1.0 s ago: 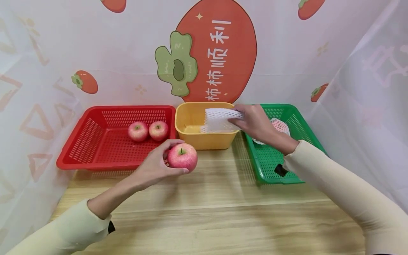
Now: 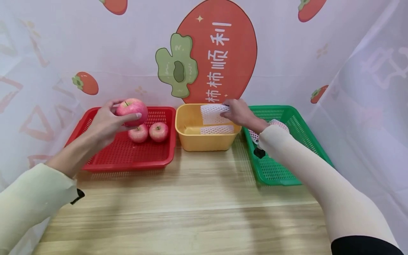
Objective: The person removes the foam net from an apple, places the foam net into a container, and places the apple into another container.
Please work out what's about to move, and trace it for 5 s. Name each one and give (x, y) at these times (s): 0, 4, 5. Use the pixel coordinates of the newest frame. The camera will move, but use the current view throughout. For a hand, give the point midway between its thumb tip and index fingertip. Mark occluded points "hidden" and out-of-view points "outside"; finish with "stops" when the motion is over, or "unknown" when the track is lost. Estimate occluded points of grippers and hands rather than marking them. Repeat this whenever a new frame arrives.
red apple: hidden (258, 124) (250, 127)
white foam net: (254, 137) (257, 124) (249, 128)
right hand: (217, 111) (257, 127) (248, 127)

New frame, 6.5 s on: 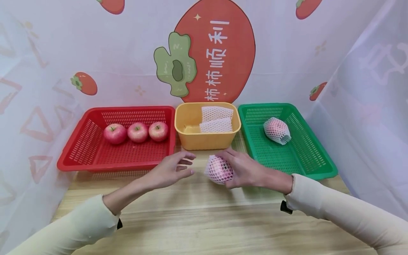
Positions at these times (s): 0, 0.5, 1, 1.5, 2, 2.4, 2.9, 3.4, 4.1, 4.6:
red apple: (220, 169) (215, 178) (213, 180) (214, 181) (211, 180) (209, 179) (206, 178) (201, 179) (190, 177) (176, 162)
white foam net: (219, 169) (214, 178) (212, 180) (214, 181) (214, 180) (215, 180) (214, 179) (217, 178) (228, 159) (222, 130)
left hand: (191, 166) (196, 175) (200, 178) (206, 181) (208, 181) (207, 180) (204, 179) (203, 180) (191, 177) (175, 162)
right hand: (216, 171) (213, 179) (211, 181) (211, 181) (210, 179) (212, 177) (216, 176) (223, 174) (230, 154) (227, 124)

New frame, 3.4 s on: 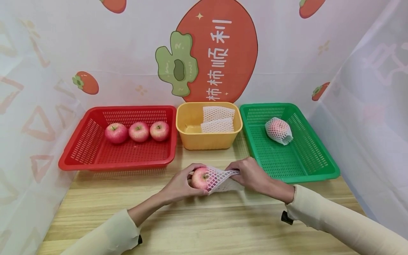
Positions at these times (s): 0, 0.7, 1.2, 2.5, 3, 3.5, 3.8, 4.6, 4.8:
red apple: (203, 179) (192, 177) (177, 162) (121, 134) (111, 141) (109, 142) (109, 145) (108, 150) (108, 150)
white foam net: (219, 178) (230, 159) (224, 130) (199, 114) (190, 117) (190, 121) stops
left hand: (204, 180) (192, 177) (176, 163) (116, 131) (105, 134) (101, 137) (102, 142) (105, 151) (104, 151)
right hand: (224, 174) (232, 154) (228, 125) (200, 113) (190, 116) (210, 105) (227, 100) (269, 103) (272, 108)

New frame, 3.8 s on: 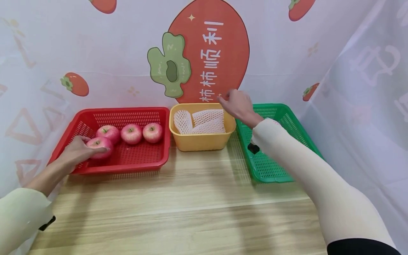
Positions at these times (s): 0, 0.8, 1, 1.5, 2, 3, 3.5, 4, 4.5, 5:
red apple: (99, 148) (99, 153) (99, 153) (98, 154) stops
red apple: (271, 129) (271, 129) (271, 129) (270, 130) (270, 130) (269, 123) (266, 116) (256, 122) (243, 136) (227, 157)
white foam net: (272, 131) (272, 131) (272, 131) (271, 131) (270, 131) (269, 124) (266, 118) (256, 123) (241, 136) (224, 157)
left hand: (93, 144) (96, 154) (95, 154) unknown
right hand: (220, 101) (261, 103) (265, 109) (268, 122) (268, 130) (267, 122) (263, 115) (253, 122) (239, 136) (222, 157)

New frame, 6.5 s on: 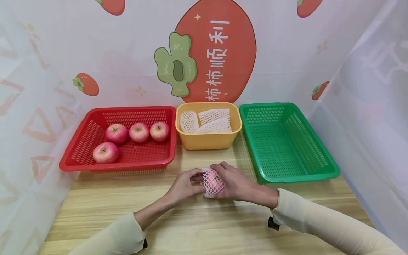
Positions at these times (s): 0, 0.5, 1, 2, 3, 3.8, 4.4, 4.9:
red apple: (215, 182) (210, 184) (206, 181) (195, 179) (182, 169) (147, 135) (134, 137) (132, 143)
white foam net: (213, 182) (212, 185) (211, 182) (213, 176) (226, 127) (216, 113) (215, 120) (216, 118)
left hand: (204, 182) (208, 186) (205, 183) (196, 177) (182, 168) (144, 131) (131, 132) (129, 137)
right hand: (209, 183) (207, 184) (207, 182) (222, 172) (230, 123) (218, 107) (216, 114) (217, 108)

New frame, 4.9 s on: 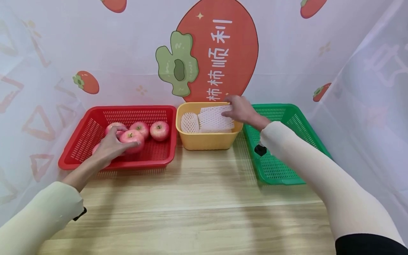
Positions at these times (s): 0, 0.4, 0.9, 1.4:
right hand: (218, 108) (224, 100) (220, 116) unknown

